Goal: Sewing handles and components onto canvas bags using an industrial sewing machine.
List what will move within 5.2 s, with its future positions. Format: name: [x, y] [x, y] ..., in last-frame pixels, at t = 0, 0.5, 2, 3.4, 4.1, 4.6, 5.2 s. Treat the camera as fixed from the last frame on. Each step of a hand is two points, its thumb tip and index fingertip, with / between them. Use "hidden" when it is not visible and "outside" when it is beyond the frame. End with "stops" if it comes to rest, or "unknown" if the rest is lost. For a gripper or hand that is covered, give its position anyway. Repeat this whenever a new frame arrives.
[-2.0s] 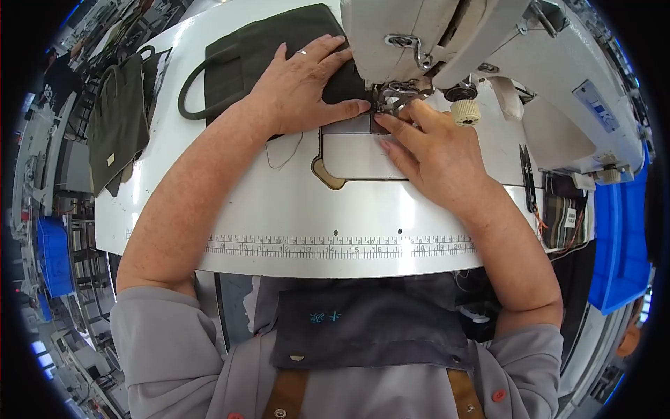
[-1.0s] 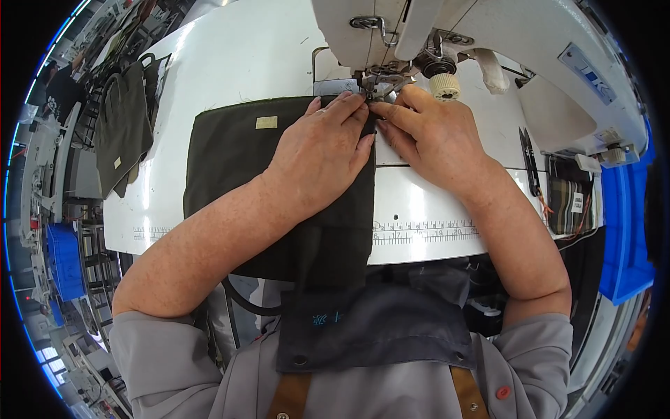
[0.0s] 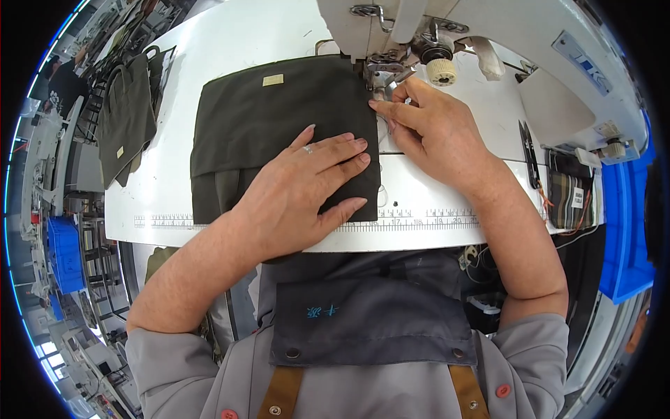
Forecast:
dark olive canvas bag with handles: [285, 141] [283, 94] [193, 160] [110, 290] [121, 260] [168, 282] [168, 282]
left hand: [351, 206]/[364, 160] [348, 127]/[362, 99] [57, 215]/[78, 181] [66, 313]/[72, 304] [100, 284]/[100, 276] [160, 294]/[159, 299] [130, 139]/[126, 140]
right hand: [394, 122]/[381, 111] [395, 118]/[383, 103] [391, 116]/[384, 106] [423, 98]/[406, 85] [433, 94]/[419, 85] [428, 94]/[414, 84] [419, 114]/[404, 103]

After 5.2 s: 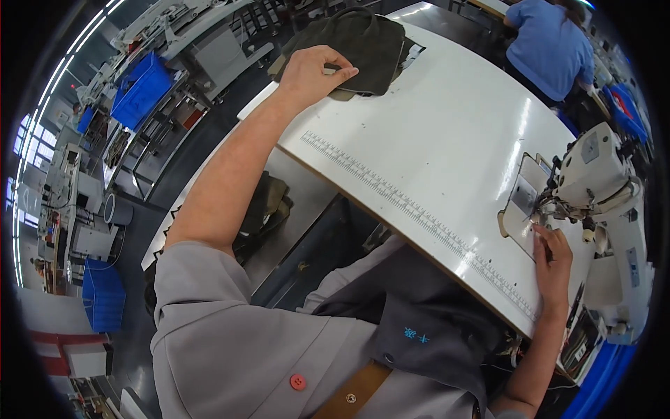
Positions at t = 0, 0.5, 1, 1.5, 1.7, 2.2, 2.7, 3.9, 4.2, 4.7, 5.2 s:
dark olive canvas bag with handles: [351, 50] [357, 63] [353, 67] [354, 65] [361, 77] [368, 82] [410, 97] [484, 207] [477, 202] [466, 206] [468, 209]
left hand: [354, 73]/[344, 69] [388, 24]/[365, 20] [372, 13]/[359, 18] outside/[356, 5] [373, 4]/[365, 21] [365, 8]/[371, 26] outside [508, 189]/[507, 177] [502, 217]/[510, 200] [500, 229]/[502, 218] [496, 240]/[501, 221]
right hand: [540, 240]/[537, 228] [536, 248]/[535, 233] [534, 249]/[533, 236] [531, 246]/[529, 232] [484, 202]/[478, 175] [386, 113]/[380, 88] [370, 110]/[369, 82] [516, 248]/[519, 241] [518, 242]/[522, 232] [528, 244]/[528, 234] [523, 249]/[517, 237]

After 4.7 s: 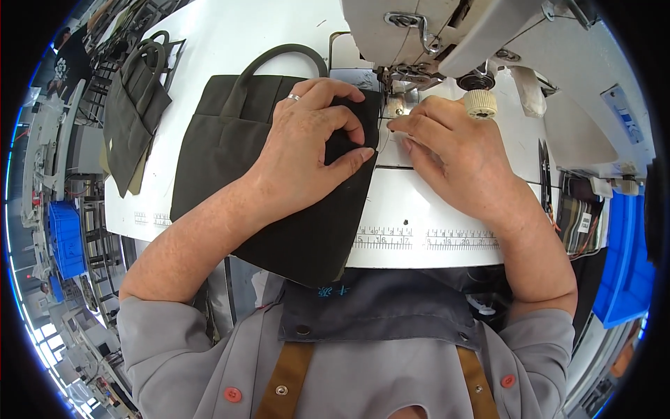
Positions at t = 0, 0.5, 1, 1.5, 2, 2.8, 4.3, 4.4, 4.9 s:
dark olive canvas bag with handles: [274, 173] [275, 176] [274, 176] [275, 179] [274, 180] [283, 171] [293, 144] [293, 142] [298, 134]
left hand: [355, 153]/[346, 139] [359, 168]/[346, 145] [358, 154]/[345, 151] [358, 141]/[350, 135] [347, 135]/[346, 126] [364, 174]/[374, 126] [378, 125]/[373, 89] [379, 124]/[373, 88] [381, 120]/[375, 86]
right hand: [409, 145]/[400, 133] [407, 154]/[384, 147] [405, 153]/[388, 146] [399, 161]/[405, 159] [398, 163]/[390, 154] [403, 154]/[398, 144] [400, 132]/[397, 104] [400, 132]/[397, 103] [402, 126]/[398, 103]

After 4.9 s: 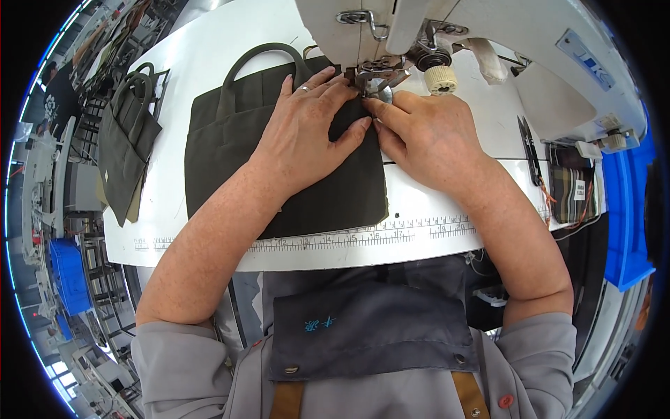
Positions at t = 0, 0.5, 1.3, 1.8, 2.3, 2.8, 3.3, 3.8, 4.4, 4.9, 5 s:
dark olive canvas bag with handles: [283, 149] [281, 145] [278, 138] [285, 137] [283, 139] [283, 137] [280, 137] [281, 135] [278, 112] [271, 110] [267, 110]
left hand: [360, 124]/[351, 92] [358, 123]/[346, 89] [346, 116]/[338, 82] [321, 218]/[351, 148] [328, 174]/[331, 136] [340, 169]/[351, 107] [343, 207]/[364, 119] [337, 203]/[362, 127] [336, 166]/[349, 98] [334, 156]/[348, 143] [332, 158]/[341, 146]
right hand: [381, 127]/[374, 105] [426, 55]/[410, 66] [405, 75]/[405, 97] [383, 143]/[382, 124] [372, 155]/[368, 125] [369, 161]/[376, 131] [380, 170]/[389, 140] [383, 169]/[380, 126] [378, 155]/[377, 114] [360, 161]/[372, 143] [358, 167]/[370, 151]

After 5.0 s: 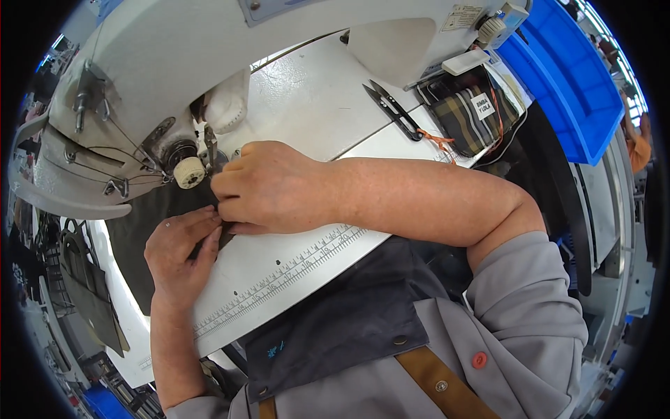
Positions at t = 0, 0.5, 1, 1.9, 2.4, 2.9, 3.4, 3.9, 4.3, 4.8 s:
left hand: [219, 234]/[216, 223] [213, 237]/[212, 230] [215, 242]/[205, 221] [232, 238]/[224, 226] [224, 232]/[219, 229] [210, 222]/[210, 220] [219, 226]/[202, 223] [214, 223]/[203, 222] [211, 225]/[203, 221] [208, 229]/[209, 228]
right hand: [240, 230]/[238, 213] [247, 230]/[250, 224] [241, 226]/[242, 221] [254, 217]/[241, 209] [254, 213]/[233, 199] [237, 209]/[225, 199] [228, 210]/[224, 199] [237, 207]/[224, 198] [229, 212]/[223, 201] [230, 208]/[223, 197]

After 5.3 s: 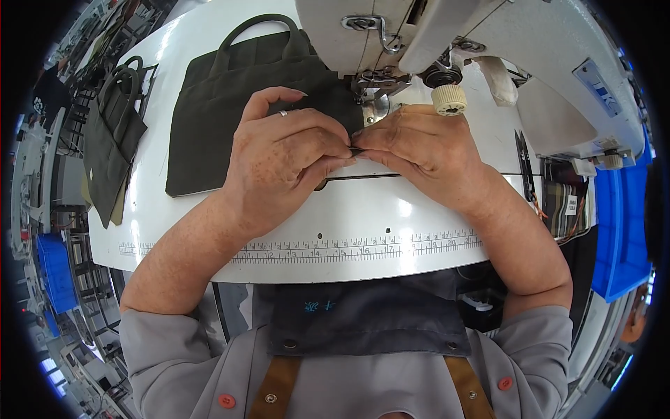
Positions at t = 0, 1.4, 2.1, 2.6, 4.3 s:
dark olive canvas bag with handles: [256, 105] [256, 82] [250, 74] [251, 171] [274, 191]
left hand: [338, 158]/[337, 157] [307, 131]/[348, 127] [300, 108]/[347, 103] [337, 160]/[346, 116] [333, 125]/[345, 104]
right hand: [362, 155]/[366, 144] [377, 143]/[371, 126] [376, 138]/[373, 116] [378, 134]/[373, 116] [364, 123]/[365, 112]

